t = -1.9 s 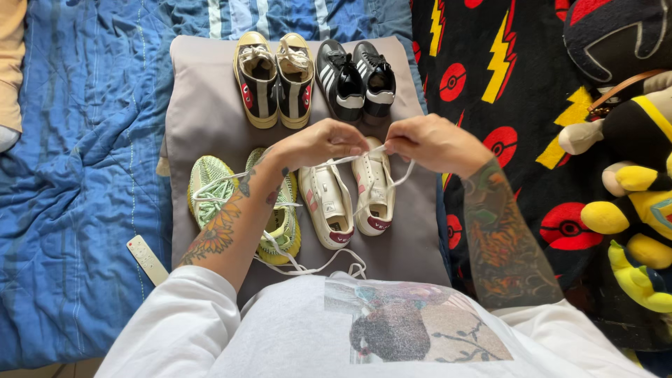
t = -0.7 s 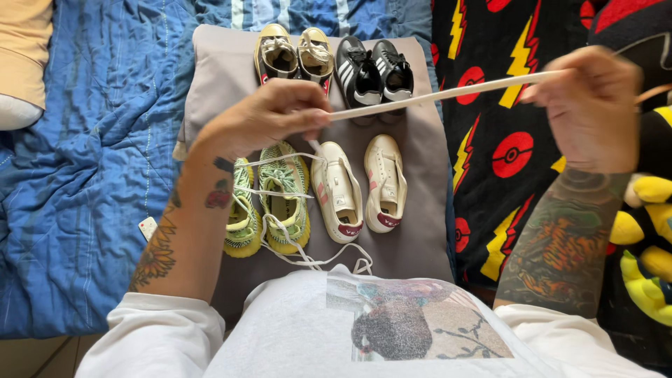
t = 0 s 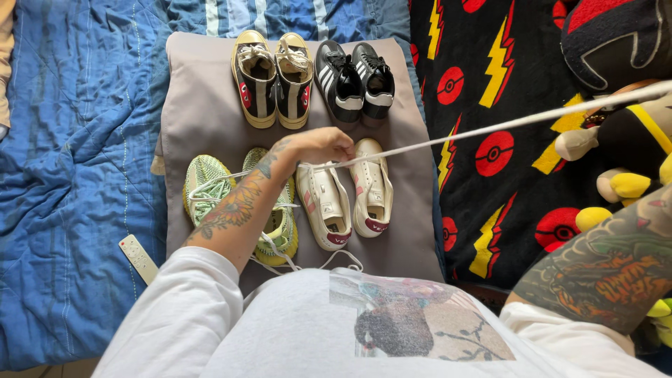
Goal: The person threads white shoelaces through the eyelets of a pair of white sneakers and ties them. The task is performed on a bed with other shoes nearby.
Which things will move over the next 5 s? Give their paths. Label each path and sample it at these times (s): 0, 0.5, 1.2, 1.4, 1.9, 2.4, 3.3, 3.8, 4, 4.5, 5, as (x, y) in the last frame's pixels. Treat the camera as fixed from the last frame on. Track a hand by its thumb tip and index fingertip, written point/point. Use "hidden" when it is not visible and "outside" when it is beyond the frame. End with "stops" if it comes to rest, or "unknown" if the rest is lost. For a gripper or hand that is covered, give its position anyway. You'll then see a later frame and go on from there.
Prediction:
white shoelace: (452, 139) (456, 108) (305, 169) (283, 172) (265, 183) (260, 179) (330, 157) (349, 150) (350, 148) (312, 162) (314, 162)
left hand: (344, 162)/(349, 162) (433, 146)/(427, 145) (290, 173)/(287, 172) (321, 159)/(318, 158) (317, 168)/(315, 169) (326, 163)/(323, 164) (322, 184)/(302, 142) (306, 195)/(302, 155) (308, 205)/(302, 165) (299, 158)/(290, 153) (301, 154)/(299, 155)
right hand: (633, 80)/(619, 87) (588, 72)/(574, 74) (331, 150)/(330, 153) (320, 159)/(322, 163) (330, 167)/(328, 165) (331, 162)/(329, 164) (457, 73)/(457, 76) (581, 21)/(571, 20) (547, 33)/(542, 29) (317, 154)/(321, 153) (327, 158)/(330, 159)

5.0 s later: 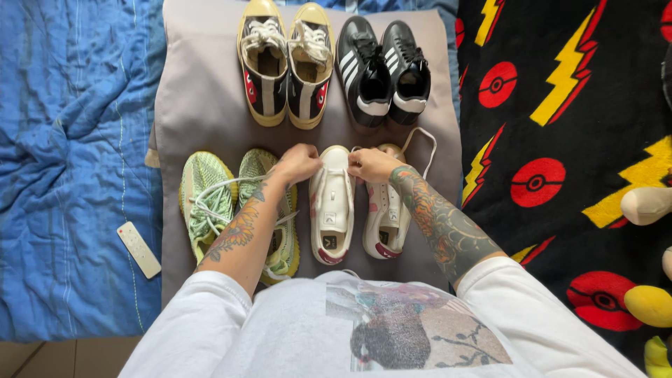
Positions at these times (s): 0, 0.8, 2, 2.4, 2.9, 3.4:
white shoelace: (336, 172) (393, 233) outside outside (360, 198) (356, 190)
left hand: (321, 163)/(319, 161) (424, 165)/(416, 175) unknown
right hand: (351, 170)/(355, 170) (439, 181)/(437, 167) unknown

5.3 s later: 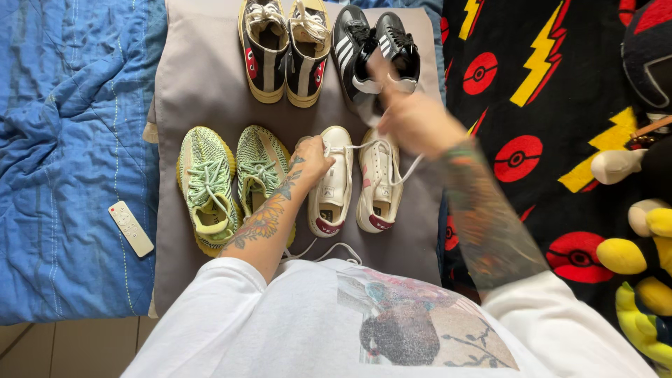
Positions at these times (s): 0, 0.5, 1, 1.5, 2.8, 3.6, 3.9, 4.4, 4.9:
white shoelace: (355, 147) (324, 144) (323, 146) (320, 146) (297, 145) (297, 160) (272, 163) (271, 168) (329, 154)
left hand: (333, 159)/(321, 148) (320, 155)/(319, 151) (317, 154)/(319, 150) (317, 155)/(321, 151) (188, 106)/(182, 104) (180, 154)/(180, 137) (310, 158)/(314, 151) (318, 166)/(319, 159) (317, 156)/(311, 156)
right hand: (400, 121)/(384, 84) (333, 142)/(336, 144) (330, 151)/(333, 149) (327, 142)/(331, 143) (353, 161)/(370, 122) (341, 159)/(339, 148) (327, 160)/(323, 154) (338, 153)/(338, 156) (343, 163)/(348, 150)

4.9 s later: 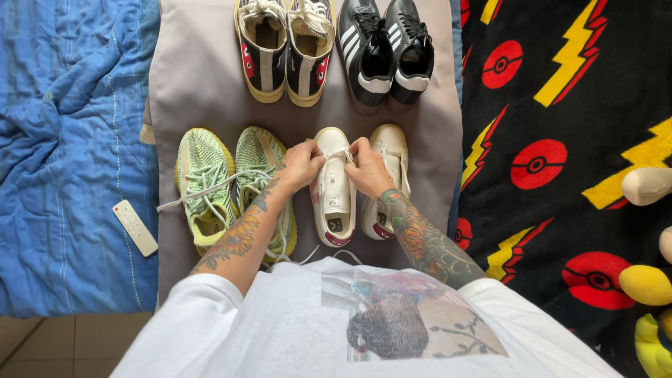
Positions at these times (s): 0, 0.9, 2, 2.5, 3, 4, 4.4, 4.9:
white shoelace: (334, 155) (332, 152) (312, 139) (297, 155) (344, 195) (340, 169) (367, 131) (402, 147)
left hand: (322, 157)/(316, 156) (323, 151)/(321, 154) (304, 120)/(297, 135) (209, 167)/(231, 193) (389, 169)/(397, 176) (385, 142)/(387, 134) (382, 131)/(393, 115) (326, 159)/(338, 146)
right hand: (349, 166)/(354, 152) (340, 151)/(345, 149) (345, 160)/(355, 143) (325, 157)/(321, 143) (388, 200)/(373, 196) (392, 138)/(382, 137) (490, 132)/(477, 133) (615, 136)/(599, 148)

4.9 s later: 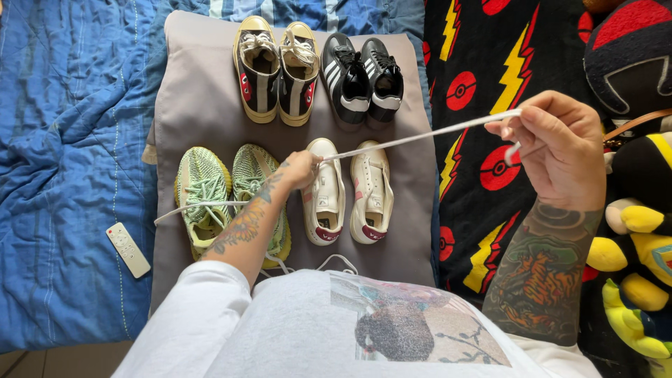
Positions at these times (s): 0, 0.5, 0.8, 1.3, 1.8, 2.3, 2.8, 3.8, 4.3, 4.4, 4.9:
white shoelace: (378, 146) (388, 150) (414, 140) (421, 113) (303, 154) (266, 163) (258, 176) (264, 180) (341, 163) (348, 163) (339, 169)
left hand: (312, 170)/(323, 159) (348, 163)/(349, 157) (394, 156)/(392, 149) (423, 98)/(412, 106) (280, 152)/(272, 149) (332, 166)/(330, 163) (326, 167)/(322, 169) (333, 166)/(330, 168) (307, 174)/(297, 143) (308, 174)/(295, 144) (317, 173)/(310, 167)
right hand: (532, 108)/(523, 119) (557, 113)/(544, 129) (552, 112)/(539, 126) (430, 127)/(437, 105) (347, 152)/(347, 156) (329, 166)/(338, 170) (339, 172)/(335, 164) (337, 162)/(338, 164) (488, 118)/(492, 116) (553, 107)/(555, 103) (431, 147)/(420, 140)

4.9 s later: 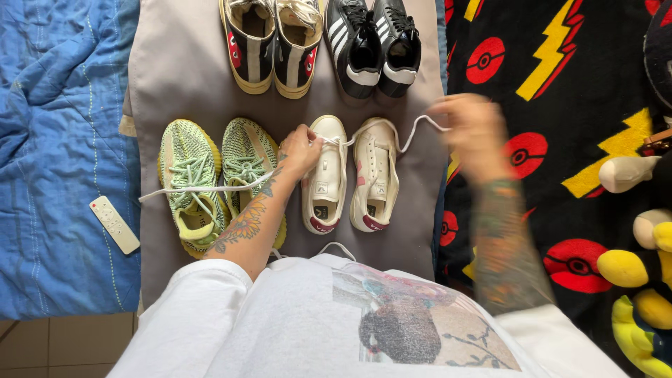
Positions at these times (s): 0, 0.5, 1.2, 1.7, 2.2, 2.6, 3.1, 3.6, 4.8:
white shoelace: (346, 143) (329, 137) (332, 133) (335, 137) (332, 135) (330, 131) (344, 143) (359, 146) (316, 145)
left hand: (320, 143)/(313, 136) (316, 134)/(319, 130) (327, 133)/(325, 134) (326, 139)/(327, 138) (326, 138)/(324, 136) (325, 131)/(325, 138) (317, 151)/(309, 123) (326, 158)/(312, 137) (309, 155)/(313, 148)
right hand: (456, 127)/(445, 118) (346, 144)/(343, 133) (344, 138)/(342, 131) (341, 143)/(338, 132) (336, 138)/(338, 134) (335, 132)/(339, 139) (361, 141)/(359, 150) (471, 147)/(453, 160) (325, 149)/(324, 147)

